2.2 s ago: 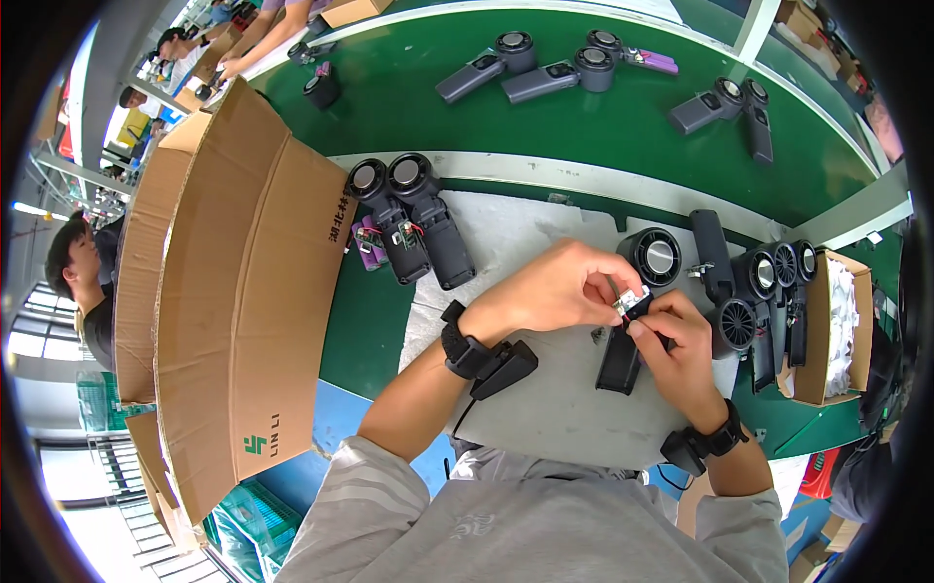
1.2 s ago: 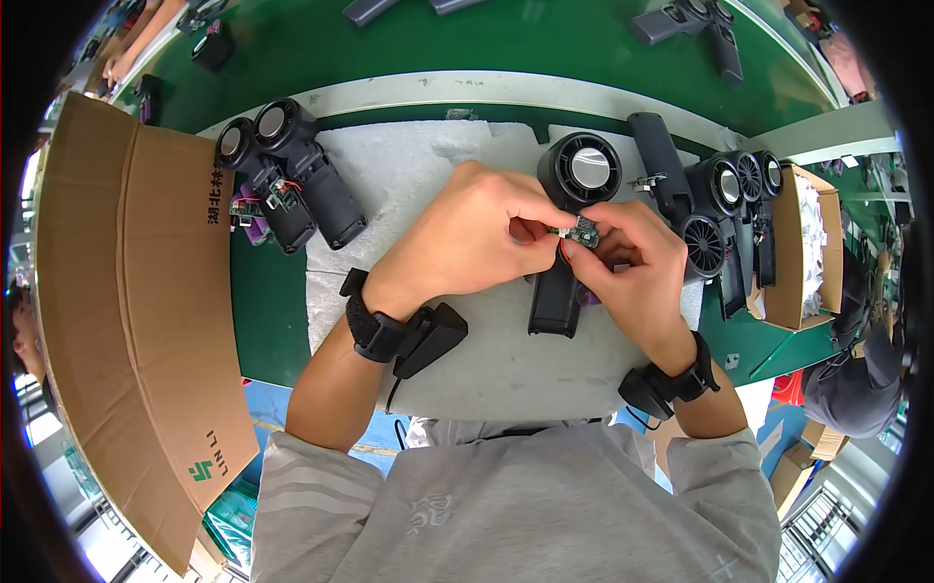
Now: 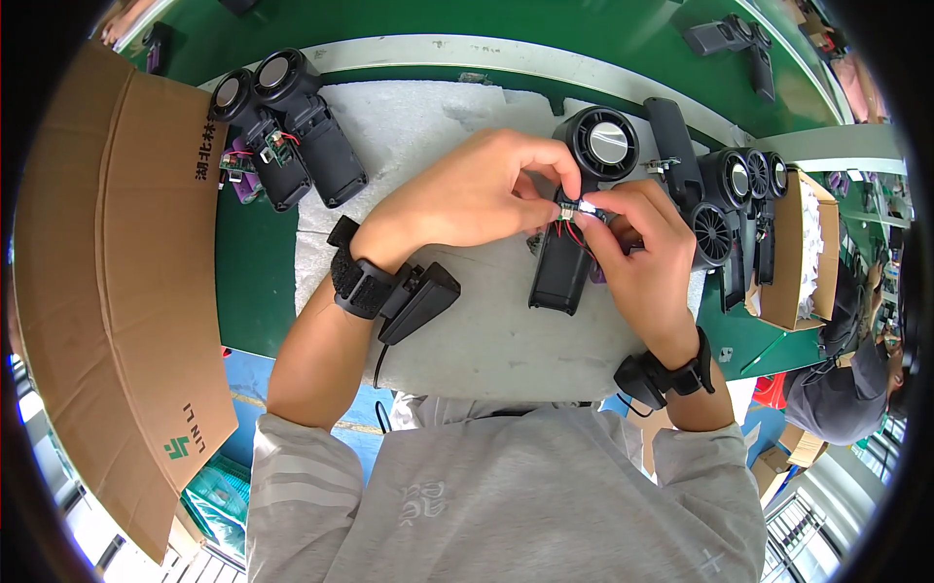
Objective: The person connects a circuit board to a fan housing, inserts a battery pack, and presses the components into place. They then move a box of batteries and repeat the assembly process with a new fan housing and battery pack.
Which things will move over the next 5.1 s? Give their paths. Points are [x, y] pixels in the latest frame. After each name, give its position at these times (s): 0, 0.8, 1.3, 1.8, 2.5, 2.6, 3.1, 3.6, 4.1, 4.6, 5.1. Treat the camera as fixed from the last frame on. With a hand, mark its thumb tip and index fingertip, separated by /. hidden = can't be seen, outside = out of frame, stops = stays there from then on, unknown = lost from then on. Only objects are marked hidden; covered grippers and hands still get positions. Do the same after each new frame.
black handheld fan housing: [578, 216] [574, 225] [571, 235] [572, 225] [576, 228] [578, 225] [586, 229] [575, 223] [564, 186] [560, 177] [556, 180]
purple battery pack: [600, 268] [614, 263] [617, 260] [616, 256] [624, 252] [626, 248] [630, 256] [630, 256] [614, 239] [615, 263] [597, 256]
small green circuit board: [579, 211] [581, 219] [580, 221] [582, 217] [598, 213] [599, 212] [606, 212] [596, 209] [575, 180] stops
left hand: [554, 219]/[565, 201] [546, 215]/[586, 212] [554, 235]/[586, 217] [559, 231]/[586, 208] [575, 227]/[605, 208] [574, 226]/[604, 206] [581, 226]/[610, 206] [570, 222]/[598, 201] [559, 192]/[586, 169] [563, 195]/[582, 165] [560, 195]/[577, 172]
right hand: [583, 217]/[592, 199] [625, 263]/[635, 239] [641, 281]/[642, 268] [644, 275]/[646, 261] [653, 268]/[656, 263] [656, 261]/[658, 256] [658, 260]/[661, 254] [747, 211]/[741, 208] [609, 240]/[603, 176] [609, 307]/[594, 195] [597, 303]/[587, 207]

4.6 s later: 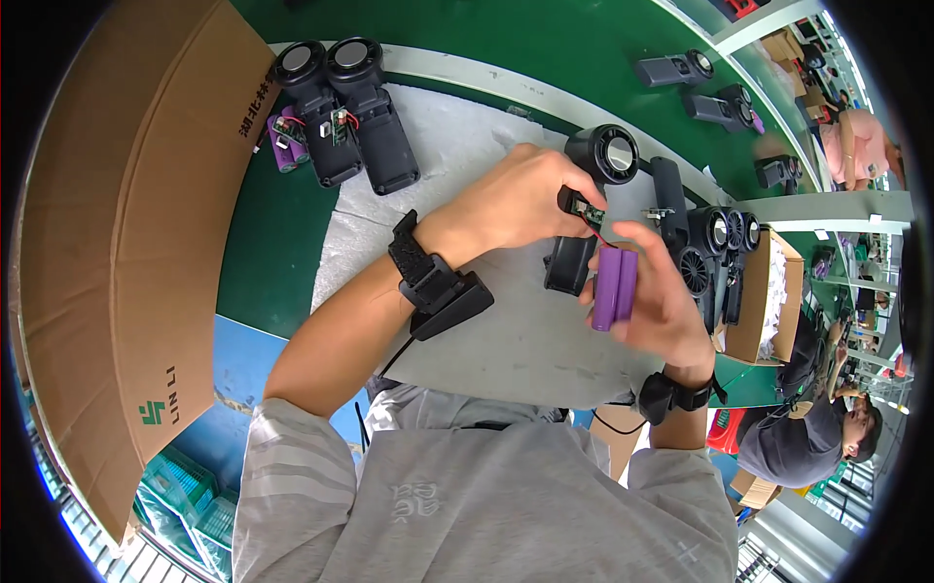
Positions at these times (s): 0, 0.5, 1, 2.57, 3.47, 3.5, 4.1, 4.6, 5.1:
black handheld fan housing: [587, 208] [583, 215] [582, 219] [577, 216] [712, 93] stops
purple battery pack: [614, 287] [596, 284] [571, 279] [562, 273] [703, 118] stops
black handheld fan housing: hidden hidden hidden hidden outside outside outside [532, 44] [584, 256]
left hand: [576, 226]/[594, 204] [574, 226]/[590, 209] [579, 226]/[596, 212] [559, 248]/[589, 214] [569, 201]/[581, 178] [572, 201]/[582, 179] [578, 201]/[581, 191] [602, 133]/[570, 144] [292, 136]/[281, 117]
right hand: [608, 322]/[606, 228] [591, 323]/[597, 239] [564, 312]/[585, 241] [553, 310]/[576, 238] [617, 66]/[609, 47] [606, 16]/[604, 5] outside [591, 64]/[573, 53] [581, 306]/[582, 283]

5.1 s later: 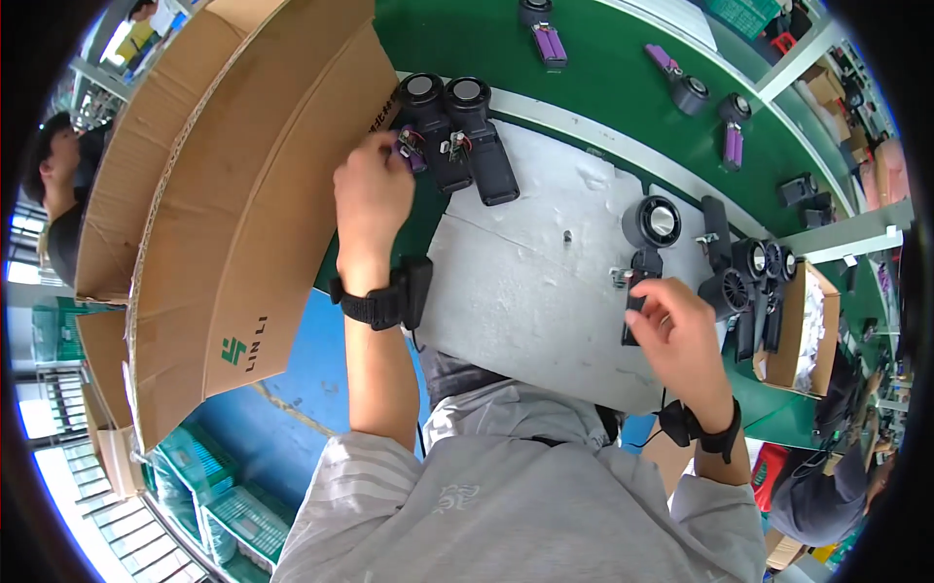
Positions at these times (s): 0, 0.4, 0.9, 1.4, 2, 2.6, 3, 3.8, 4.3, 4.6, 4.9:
purple battery pack: [409, 152] [394, 149] [364, 181] [703, 305] [657, 308] [652, 312] [649, 313] [671, 328] [660, 326] stops
left hand: [410, 150]/[399, 134] [412, 168]/[377, 150] [370, 197]/[376, 209] [667, 331]/[678, 287] [604, 290]/[621, 273] [593, 297]/[624, 283] [595, 299]/[624, 295] [606, 308]/[609, 290] [612, 309]/[616, 283] [609, 307]/[616, 282] [609, 306]/[622, 277]
right hand: [640, 317]/[641, 296] [635, 312]/[640, 293] [645, 304]/[647, 295] [702, 299]/[680, 275] [638, 298]/[646, 278] [626, 301]/[640, 284] [624, 302]/[638, 287] [642, 314]/[641, 302] [631, 309]/[633, 296] stops

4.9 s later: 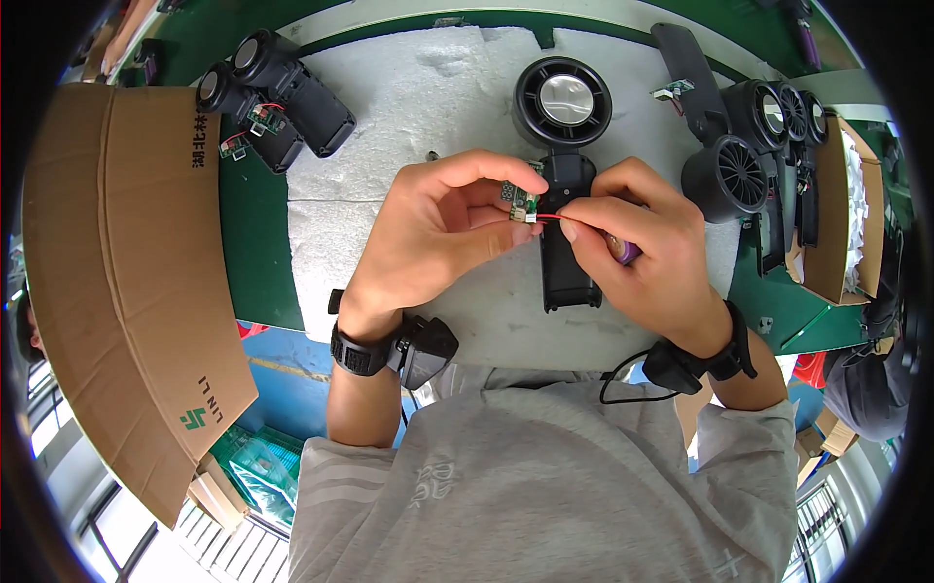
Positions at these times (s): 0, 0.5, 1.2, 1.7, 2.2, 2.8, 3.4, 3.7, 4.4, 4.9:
purple battery pack: [623, 248] [628, 249] [613, 250] [622, 235] [622, 234] [638, 241] [643, 235] [644, 237] [639, 226] [641, 222]
small green circuit board: [522, 195] [528, 196] [564, 202] [569, 196] [573, 196] [569, 205] [573, 201] [570, 209] [564, 196] [575, 202]
left hand: [529, 238]/[536, 189] [527, 236]/[534, 178] [525, 228]/[557, 181] [527, 218]/[553, 179] [534, 213]/[555, 191] [539, 231]/[559, 191] [559, 233]/[562, 177] [559, 232]/[562, 180] [560, 225]/[553, 179] [554, 199]/[576, 179]
right hand: [572, 227]/[569, 211] [574, 227]/[576, 214] [576, 220]/[572, 173] [574, 212]/[579, 167] [573, 215]/[570, 170] [585, 217]/[580, 178] [597, 212]/[592, 179] [599, 217]/[583, 186] [592, 200]/[585, 171] [592, 197]/[595, 168]

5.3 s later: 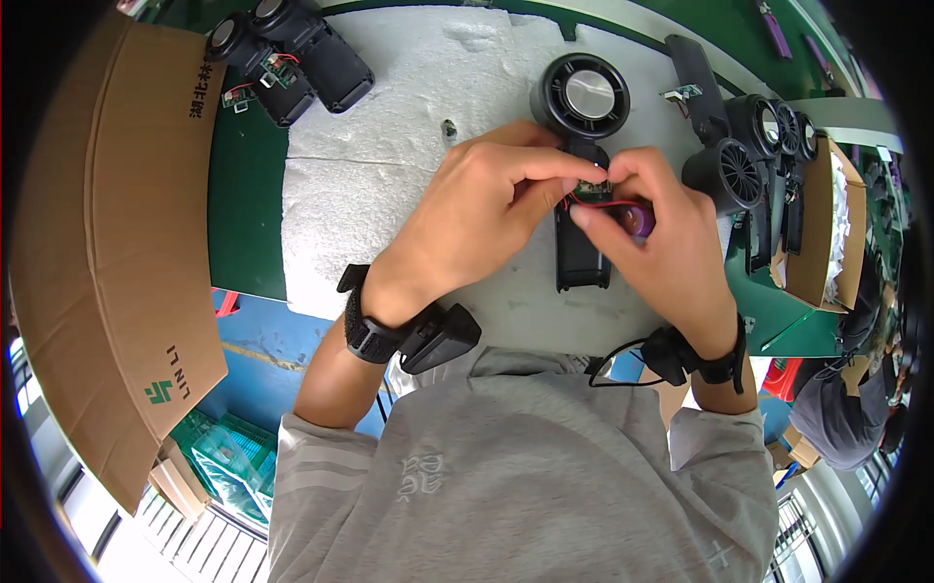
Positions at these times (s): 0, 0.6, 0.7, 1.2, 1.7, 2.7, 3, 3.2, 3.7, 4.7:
purple battery pack: [635, 220] [622, 252] [619, 250] [617, 248] [617, 252] [612, 261] [619, 253] [621, 252] [627, 259] [626, 301]
small green circuit board: [590, 188] [577, 190] [578, 190] [580, 189] [579, 189] [575, 202] [574, 196] stops
left hand: [559, 187]/[590, 169] [551, 209]/[588, 181] [554, 208]/[589, 181] [554, 204]/[589, 181] [551, 204]/[589, 180] [549, 218]/[586, 191] [546, 213]/[583, 187] [544, 213]/[581, 186] [548, 215]/[585, 189] [555, 213]/[585, 180]
right hand: [602, 211]/[615, 169] [649, 270]/[657, 253] [649, 274]/[658, 259] [649, 277]/[650, 265] [646, 278]/[652, 256] [634, 291]/[639, 284] [637, 282]/[644, 271] [650, 285]/[657, 273] [861, 263]/[867, 245] [637, 355]/[620, 211]

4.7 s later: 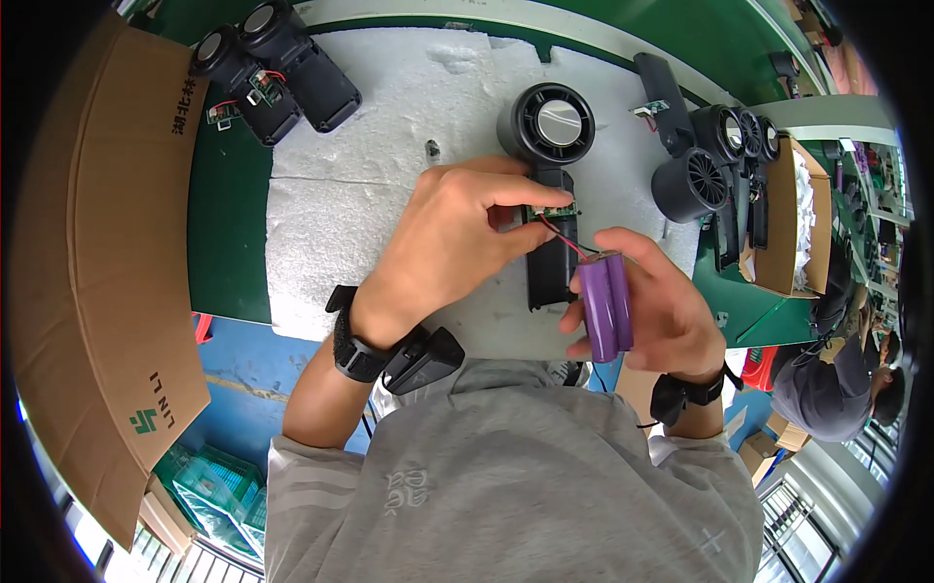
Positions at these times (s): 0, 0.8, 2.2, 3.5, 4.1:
black handheld fan housing: [550, 189] [549, 193] [552, 199] outside outside
purple battery pack: [606, 306] [561, 285] [548, 264] outside outside
left hand: [531, 229]/[559, 197] [533, 226]/[557, 197] [536, 261]/[558, 199] [488, 161]/[470, 112] [526, 201]/[525, 173]
right hand: [619, 356]/[592, 224] [560, 328]/[564, 236] [554, 308]/[556, 235] [515, 40]/outside outside

